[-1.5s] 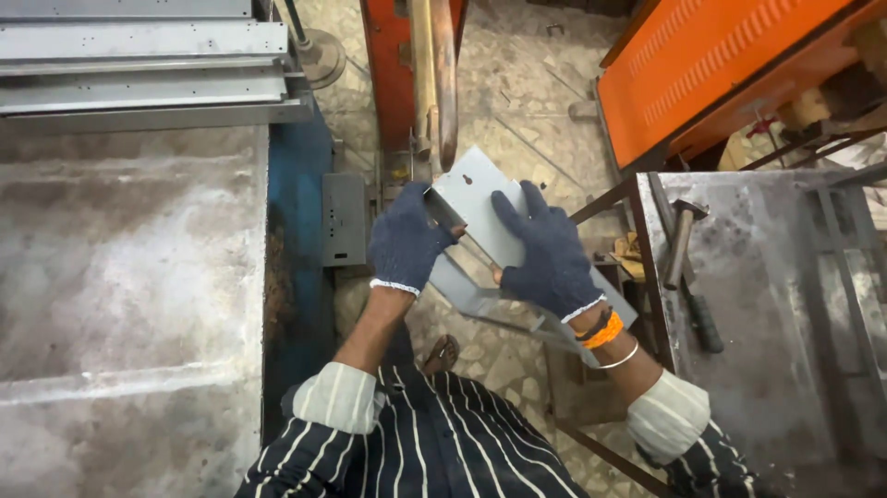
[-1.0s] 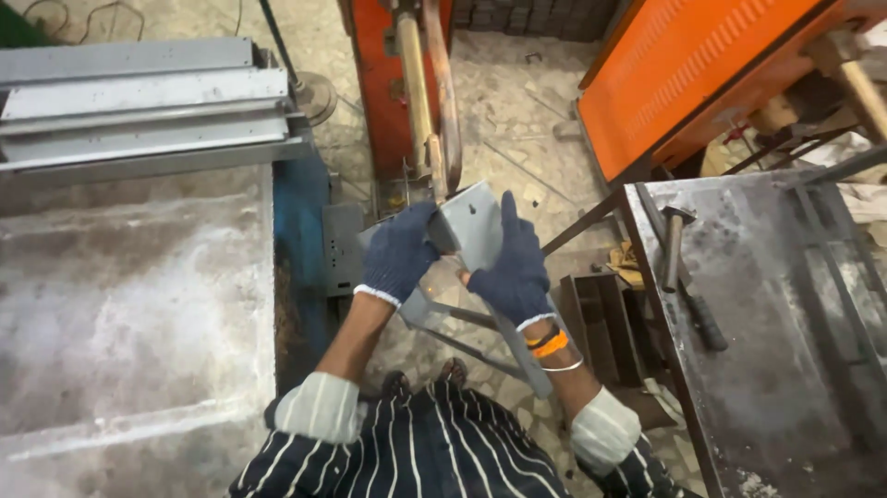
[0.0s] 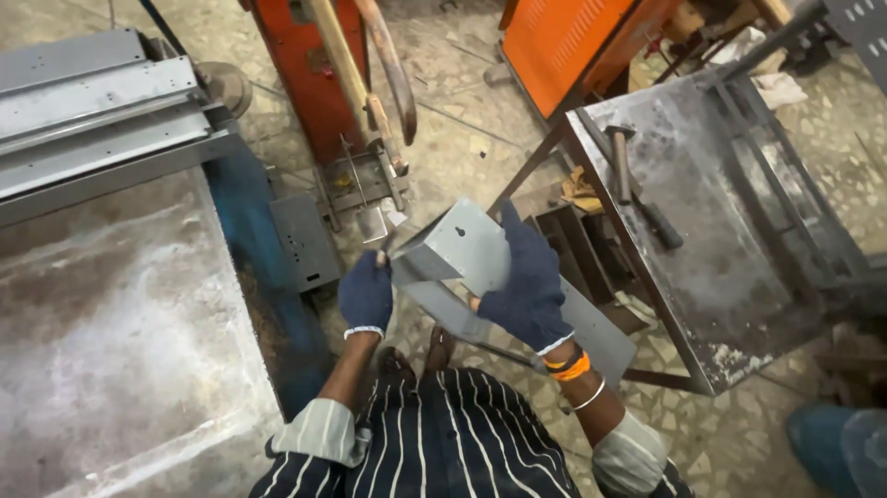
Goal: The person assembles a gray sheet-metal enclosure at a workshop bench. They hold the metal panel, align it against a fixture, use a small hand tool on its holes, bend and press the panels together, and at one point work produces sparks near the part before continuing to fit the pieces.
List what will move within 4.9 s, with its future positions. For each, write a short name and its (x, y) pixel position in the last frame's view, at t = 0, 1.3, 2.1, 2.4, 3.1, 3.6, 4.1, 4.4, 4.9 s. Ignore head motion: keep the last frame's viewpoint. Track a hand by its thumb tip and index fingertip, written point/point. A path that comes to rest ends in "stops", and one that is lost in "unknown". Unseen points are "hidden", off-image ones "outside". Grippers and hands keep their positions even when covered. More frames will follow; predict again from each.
gray sheet-metal enclosure frame: (485, 293) (424, 278) (430, 280) (426, 280) (425, 274) (422, 277) (422, 279) (418, 283) (417, 291)
wooden-handled hammer: (621, 162) (598, 171) (625, 207) (614, 208) (601, 220) (595, 234) (623, 188) (621, 188) (633, 151)
small flat metal strip: (387, 242) (405, 226) (396, 222) (394, 220) (385, 224) (382, 227) (389, 227) (393, 229) (398, 241)
left hand: (388, 264)/(386, 265) (414, 235)/(419, 253) (402, 232)/(406, 246) (400, 231)/(404, 248) (394, 232)/(402, 247) (391, 237)/(395, 253) (399, 237)/(403, 253) (404, 238)/(411, 255) (408, 250)/(412, 266)
right hand: (470, 293)/(506, 200) (587, 199)/(604, 194) (618, 231)/(610, 225) (608, 234)/(606, 234) (596, 243)/(606, 247) (599, 251)/(600, 254) (609, 191)/(612, 175) (608, 203)/(600, 175) (656, 162)/(649, 157)

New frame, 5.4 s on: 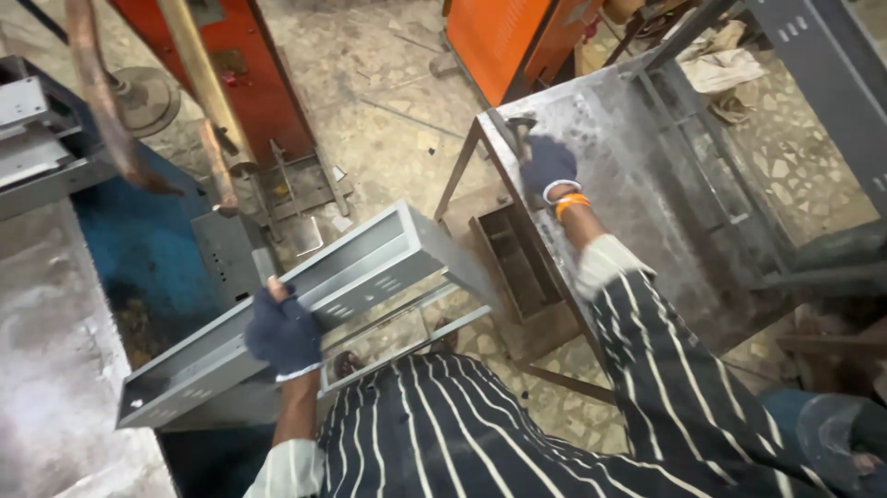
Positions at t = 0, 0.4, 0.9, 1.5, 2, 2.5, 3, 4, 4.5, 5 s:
gray sheet-metal enclosure frame: (298, 318) (305, 318) (319, 309) (240, 332) (255, 326) (239, 410) (190, 372) (202, 285) (205, 304) (209, 308)
small flat metal strip: (265, 267) (315, 249) (250, 272) (322, 297) (99, 270) (205, 289) (151, 253) (130, 167) (201, 232) (279, 219)
left hand: (272, 280)/(283, 295) (317, 265)/(318, 278) (255, 302)/(245, 306) (320, 303)/(310, 309) (75, 286)/(100, 293) (208, 302)/(227, 322) (148, 269)/(183, 297) (129, 182)/(168, 206) (172, 241)/(198, 250) (206, 252)/(165, 204)
right hand: (526, 159)/(529, 142) (369, 311)/(362, 301) (399, 292)/(406, 275) (329, 328)/(325, 318) (345, 322)/(348, 303) (334, 321)/(326, 293) (296, 256)/(289, 239) (241, 242)/(245, 150) (263, 253)/(284, 207) (289, 231)/(295, 225)

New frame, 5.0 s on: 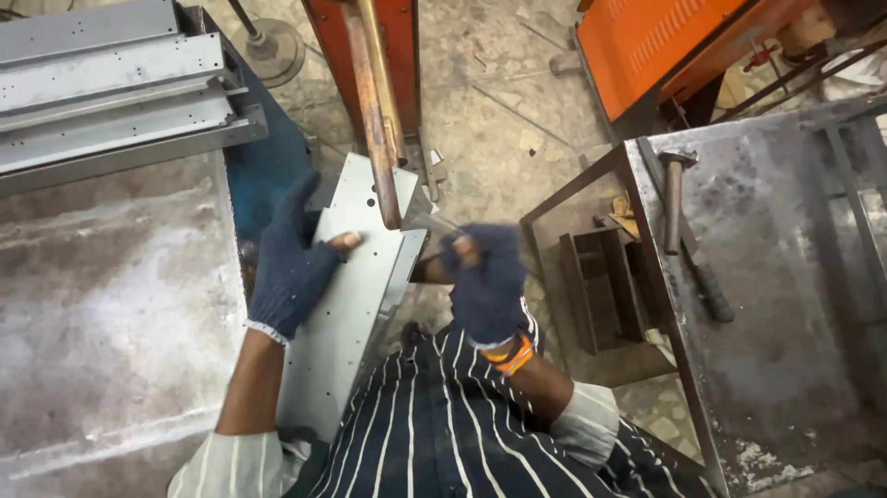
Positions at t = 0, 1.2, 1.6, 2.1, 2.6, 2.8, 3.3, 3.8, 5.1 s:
gray sheet-metal enclosure frame: (349, 297) (358, 297) (359, 296) (355, 286) (352, 292) (354, 292) (353, 293) (350, 296) (335, 273)
small flat metal strip: (439, 227) (436, 181) (429, 177) (432, 176) (432, 182) (434, 183) (433, 189) (431, 190) (434, 177)
left hand: (359, 243)/(330, 186) (353, 219)/(340, 183) (356, 220)/(345, 186) (358, 208)/(351, 183) (357, 211)/(351, 185) (358, 212)/(349, 184) (358, 214)/(349, 186) (361, 217)/(353, 187) (357, 179)/(350, 167)
right hand: (448, 242)/(453, 236) (430, 178)/(418, 165) (423, 171)/(407, 162) (431, 189)/(417, 164) (425, 188)/(415, 166) (426, 188)/(418, 168) (419, 231)/(425, 175) (402, 235)/(423, 180) (444, 231)/(442, 172)

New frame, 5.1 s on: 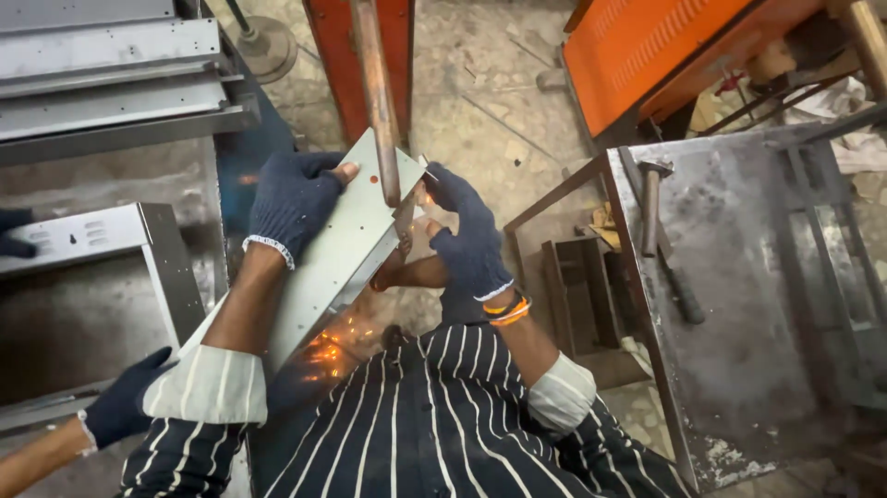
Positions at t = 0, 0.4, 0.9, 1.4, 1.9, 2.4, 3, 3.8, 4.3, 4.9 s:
gray sheet-metal enclosure frame: (326, 263) (314, 269) (304, 268) (306, 270) (305, 268) (308, 269) (302, 270) (298, 280) (343, 352) (460, 370)
small flat metal strip: (427, 173) (424, 198) (417, 217) (415, 220) (417, 219) (419, 220) (418, 224) (426, 212) (469, 231) (558, 302)
left hand: (352, 171)/(345, 160) (350, 184)/(345, 175) (343, 183)/(334, 177) (343, 181)/(331, 176) (346, 182)/(332, 180) (354, 176)/(338, 181) (355, 181)/(342, 183) (344, 172)/(328, 206) (389, 249)/(378, 263) (550, 312)/(537, 317)
right hand: (435, 226)/(435, 168) (423, 233)/(423, 183) (416, 246)/(419, 199) (419, 235)/(418, 212) (421, 235)/(419, 212) (421, 233)/(419, 211) (423, 235)/(421, 213) (436, 230)/(431, 209) (490, 247)/(491, 232) (586, 366)/(583, 343)

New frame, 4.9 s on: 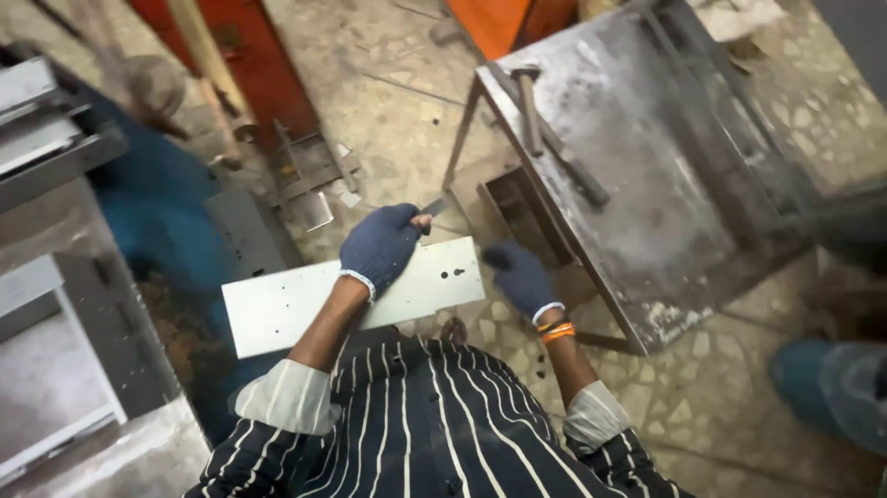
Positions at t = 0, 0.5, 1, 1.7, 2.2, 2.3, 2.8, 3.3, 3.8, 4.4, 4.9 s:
gray sheet-metal enclosure frame: (353, 297) (470, 237) (565, 201) (770, 148) (760, 134) (772, 124) (791, 111) (722, 81) stops
small flat metal strip: (435, 208) (449, 133) (411, 73) (551, 146) (580, 144) (580, 149) (588, 145) (565, 109) (435, 135) (244, 212) (126, 286)
gray sheet-metal enclosure frame: (55, 367) (55, 367) (55, 367) (55, 367) (55, 367) (55, 367) (55, 367) (55, 367) (55, 367) (55, 367) outside
left hand: (427, 218)/(423, 230) (455, 128)/(457, 138) (418, 80)/(421, 74) (558, 137)/(572, 167) (583, 149)/(591, 167) (585, 155)/(591, 171) (594, 151)/(588, 181) (574, 117)/(580, 126) (445, 129)/(454, 153) (260, 208)/(272, 213) (137, 279)/(126, 305)
right hand: (497, 268)/(488, 248) (512, 279)/(533, 283) (578, 187)/(606, 206) (727, 41)/(761, 58) (709, 78)/(744, 74) (720, 65)/(753, 60) (747, 43)/(777, 38) (736, 31)/outside (484, 114)/(485, 112) (314, 211)/(307, 205) (255, 235)/(253, 229)

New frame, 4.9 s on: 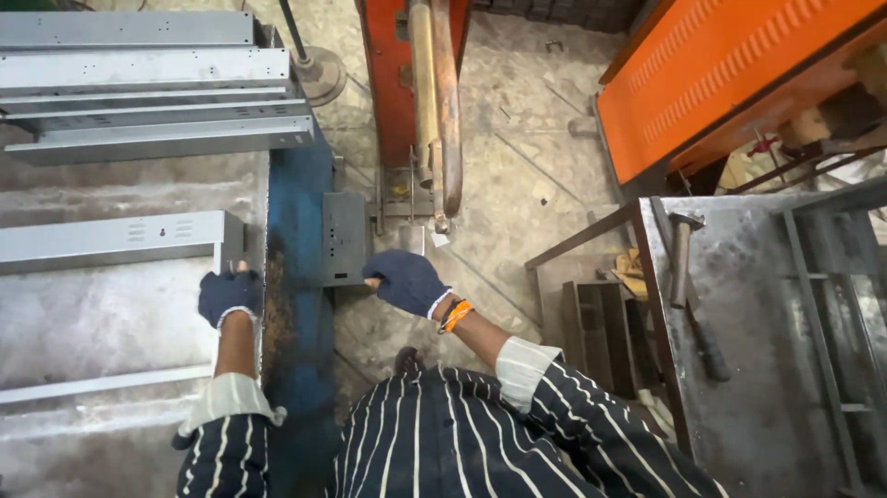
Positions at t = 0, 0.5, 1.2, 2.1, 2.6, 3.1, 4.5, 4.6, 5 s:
small flat metal strip: (234, 266) hidden hidden (540, 272) (473, 320) (477, 290) (431, 224) stops
gray sheet-metal enclosure frame: (90, 307) (153, 324) (416, 320) (787, 403) outside (694, 492) (527, 374) (531, 360) (552, 349)
left hand: (246, 264)/(226, 282) (315, 284)/(304, 289) (535, 269)/(533, 266) (554, 276)/(560, 277) (493, 325)/(506, 325) (487, 291)/(505, 295) (467, 242)/(444, 203) stops
right hand: (368, 282)/(369, 274) (409, 289)/(409, 282) (519, 294)/(510, 274) (592, 280)/(567, 257) (535, 293)/(505, 272) (513, 263)/(515, 190) (493, 309)/(506, 221) (491, 306)/(509, 221) (487, 303)/(510, 225)

